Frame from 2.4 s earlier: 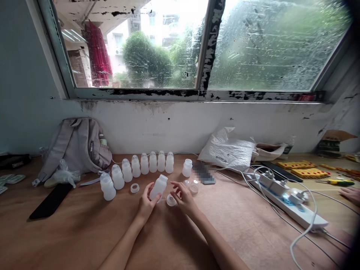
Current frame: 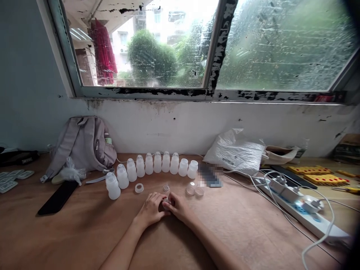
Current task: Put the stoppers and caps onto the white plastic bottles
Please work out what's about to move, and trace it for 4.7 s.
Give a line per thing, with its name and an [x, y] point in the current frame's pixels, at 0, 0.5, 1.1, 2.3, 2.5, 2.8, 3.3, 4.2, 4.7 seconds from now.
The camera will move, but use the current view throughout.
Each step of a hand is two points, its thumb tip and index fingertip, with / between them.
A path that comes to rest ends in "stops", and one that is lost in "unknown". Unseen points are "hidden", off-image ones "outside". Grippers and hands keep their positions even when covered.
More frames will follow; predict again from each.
white plastic bottle: [174, 164] [174, 164] [174, 164] [173, 165] [174, 167] [169, 196] [175, 207] [174, 218] [168, 208]
white screw ring: [166, 202] [165, 200] [147, 188] stops
white screw ring: [175, 157] [175, 157] [175, 157] hidden hidden [179, 185] [183, 193] [183, 200] [170, 189]
clear silicone nipple: [170, 198] [166, 198] [175, 190] [171, 188] stops
clear silicone nipple: hidden hidden hidden hidden hidden hidden hidden [186, 193] [171, 182]
clear dome cap: [175, 154] [175, 154] [175, 154] hidden hidden [183, 183] [187, 189] [187, 190] [188, 185]
left hand: [168, 213]/[168, 199] [164, 203]/[165, 194] [148, 190]/[146, 184] [152, 191]/[153, 183] [159, 196]/[162, 188] [172, 207]/[163, 187] [182, 211]/[181, 201] [174, 206]/[186, 216] [169, 200]/[175, 205]
right hand: [164, 202]/[170, 204] [169, 197]/[174, 201] [176, 190]/[173, 186] [175, 161]/[175, 153] [175, 162]/[175, 156] [177, 185]/[180, 178] [182, 186]/[182, 187] [190, 180]/[188, 182] [186, 184]/[189, 178]

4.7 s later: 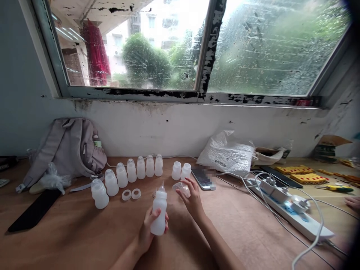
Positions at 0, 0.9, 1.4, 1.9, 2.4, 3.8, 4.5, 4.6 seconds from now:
white plastic bottle: [159, 215] [150, 204] [166, 214] [164, 224] [160, 219] [153, 198] [167, 168] [167, 169]
white screw ring: [161, 195] [150, 187] [172, 202] [169, 200] [168, 202] [165, 214] stops
clear silicone nipple: [162, 187] [151, 181] [174, 200] [171, 195] [171, 197] [165, 212] stops
left hand: [160, 207]/[166, 211] [153, 199]/[155, 199] [170, 220]/[166, 206] [165, 212]/[173, 217] [165, 214]/[165, 218] [156, 202]/[153, 191] [169, 224]/[166, 208] [168, 222]/[165, 210]
right hand: [179, 189]/[181, 182] [182, 193]/[177, 185] [166, 198]/[165, 198] [171, 198]/[169, 191] [175, 191]/[176, 197] [164, 197]/[162, 188] [170, 163]/[169, 163] [170, 163]/[169, 163]

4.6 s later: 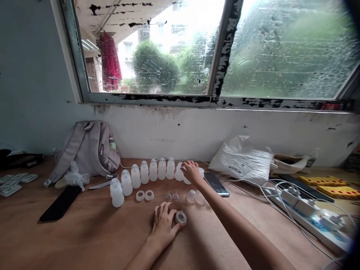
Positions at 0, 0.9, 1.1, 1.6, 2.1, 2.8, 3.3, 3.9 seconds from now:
white screw ring: [181, 218] [168, 205] [170, 208] [171, 209] [163, 200] [160, 196] stops
clear silicone nipple: [182, 215] [169, 204] [171, 206] [172, 207] [179, 201] [182, 197] stops
left hand: [183, 226]/[179, 214] [165, 210]/[168, 200] [168, 213]/[172, 201] [168, 214]/[173, 202] [161, 204]/[163, 194] stops
right hand: [182, 167]/[181, 167] [171, 207]/[171, 204] [174, 210]/[172, 207] [176, 211]/[173, 206] [179, 202]/[178, 198] [184, 198]/[180, 193] [184, 196]/[180, 196] [184, 188]/[182, 180]

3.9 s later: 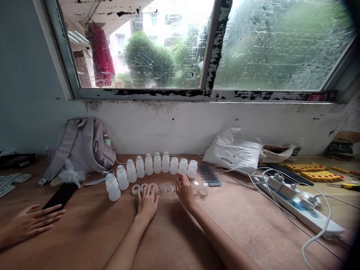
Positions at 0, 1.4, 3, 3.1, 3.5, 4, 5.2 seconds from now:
white plastic bottle: [165, 164] [174, 204] [168, 195] [175, 204] [177, 208] [168, 205] [163, 190]
white screw ring: [166, 157] [185, 200] [176, 186] [181, 194] [187, 201] [176, 189] [175, 210]
clear silicone nipple: hidden hidden [180, 181] [184, 191] [193, 197] [181, 182] [176, 206]
clear dome cap: [166, 154] [191, 197] [208, 197] stops
left hand: [156, 195]/[157, 186] [176, 211]/[171, 202] [170, 203]/[165, 193] [175, 209]/[171, 197] [181, 215]/[177, 207] [164, 197]/[176, 208] [161, 192]/[161, 188]
right hand: [179, 179]/[177, 172] [187, 188]/[189, 199] [191, 185]/[191, 184] [185, 188]/[186, 190] [184, 191]/[187, 200] [183, 192]/[184, 187] [175, 202]/[175, 204]

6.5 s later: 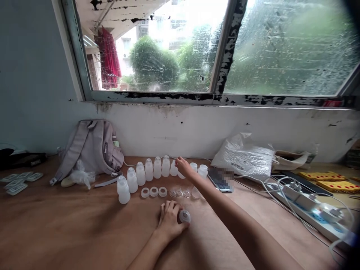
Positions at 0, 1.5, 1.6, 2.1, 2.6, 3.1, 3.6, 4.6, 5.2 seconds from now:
white plastic bottle: [166, 167] [166, 167] [166, 167] [166, 167] [166, 167] [166, 167] [166, 167] [170, 186] [184, 218]
white screw ring: [184, 217] [166, 201] [166, 202] [164, 209] [143, 203] [143, 202] [143, 203] hidden [147, 203]
white screw ring with clear nipple: [166, 160] [166, 160] [166, 160] [166, 160] [166, 160] [166, 160] [166, 160] [179, 178] [196, 208]
clear silicone nipple: [186, 214] [167, 200] [168, 201] [166, 209] [177, 201] stops
clear dome cap: [166, 157] [166, 157] [166, 157] [166, 157] [166, 157] [166, 157] [166, 157] [183, 176] [202, 204]
left hand: [188, 224]/[185, 211] [164, 202]/[167, 194] [167, 204]/[169, 196] [169, 213]/[166, 205] [146, 204]/[142, 199] [145, 204]/[141, 196] [145, 204]/[143, 196] [166, 207]/[157, 191] [186, 213]/[187, 224]
right hand: [177, 164]/[176, 164] [167, 200]/[167, 199] [169, 200]/[169, 202] [168, 206]/[169, 208] [176, 201]/[176, 199] [177, 202]/[174, 200] [176, 201]/[173, 198] [181, 179]/[182, 172] [201, 194]/[204, 207]

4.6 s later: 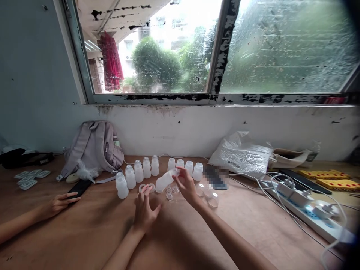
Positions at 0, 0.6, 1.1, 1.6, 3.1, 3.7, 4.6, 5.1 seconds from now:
white plastic bottle: [165, 181] [178, 211] [166, 196] [166, 196] [174, 213] [165, 193] [164, 168] [163, 166]
white screw ring with clear nipple: [173, 174] [189, 202] [170, 182] [168, 182] [184, 199] [181, 205] [173, 212] [173, 212]
clear dome cap: [177, 173] [193, 198] [202, 189] [202, 198] [202, 198] [202, 198] [202, 198] hidden
left hand: [160, 201]/[152, 186] [177, 206]/[179, 216] [163, 193]/[172, 198] [169, 196]/[170, 197] [174, 211]/[181, 217] [161, 191]/[170, 195] [156, 190]/[154, 183] [177, 222]/[174, 203]
right hand: [175, 175]/[176, 168] [193, 189]/[196, 201] [202, 184]/[205, 183] [198, 190]/[202, 188] [189, 188]/[190, 194] [181, 200]/[181, 202] [168, 164]/[167, 163] [166, 161]/[164, 161]

